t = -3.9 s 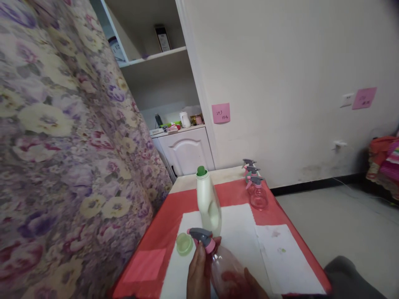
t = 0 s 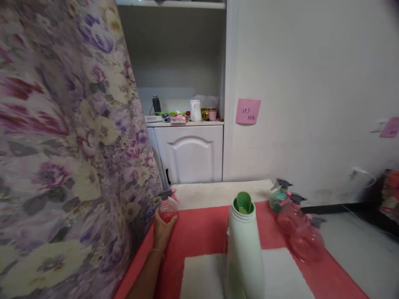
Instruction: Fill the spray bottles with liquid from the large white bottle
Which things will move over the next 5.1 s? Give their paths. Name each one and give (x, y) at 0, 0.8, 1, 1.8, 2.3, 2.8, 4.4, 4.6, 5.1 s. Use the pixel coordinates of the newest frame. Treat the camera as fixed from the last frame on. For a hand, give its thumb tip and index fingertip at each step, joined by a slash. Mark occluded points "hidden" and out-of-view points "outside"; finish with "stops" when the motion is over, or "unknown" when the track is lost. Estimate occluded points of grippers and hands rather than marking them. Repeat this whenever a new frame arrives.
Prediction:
left hand: (175, 214)/(159, 205) (178, 271)/(174, 261) outside/(183, 284) outside outside outside unknown

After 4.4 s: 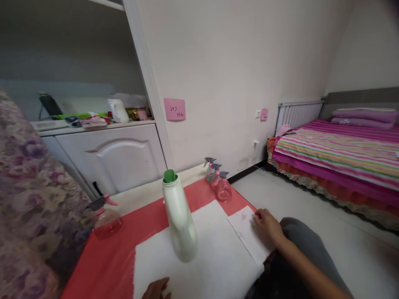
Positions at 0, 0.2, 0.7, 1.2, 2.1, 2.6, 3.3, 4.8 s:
white towel: (199, 262) (199, 262) (199, 262) (199, 262) (199, 256) (197, 262) (195, 267) (200, 274)
stained white paper sheet: (251, 233) (251, 232) (251, 228) (254, 225) (255, 225) (254, 226) (250, 227) (256, 233)
right hand: (255, 218)/(255, 218) (257, 217)/(259, 219) (255, 211)/(257, 213) (242, 238)/(244, 232) (249, 224)/(251, 228) (244, 237)/(244, 233) (242, 237)/(239, 239) (256, 265)/(253, 263)

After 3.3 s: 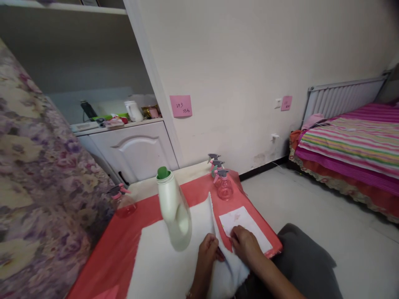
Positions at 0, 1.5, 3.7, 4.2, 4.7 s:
white towel: (187, 256) (192, 267) stops
stained white paper sheet: (246, 230) (252, 239) stops
left hand: (219, 237)/(218, 246) (236, 236)/(229, 220) (239, 252)/(231, 233) stops
right hand: (235, 238)/(231, 240) (245, 269)/(243, 266) unknown

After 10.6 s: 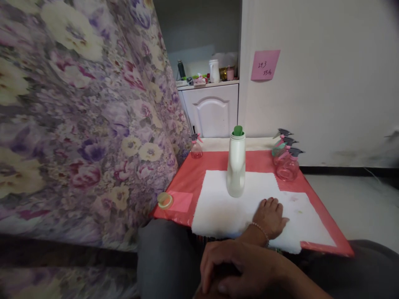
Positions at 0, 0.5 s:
left hand: (291, 222)/(282, 207) (282, 216)/(279, 205)
right hand: (227, 293)/outside (230, 264)/(226, 255)

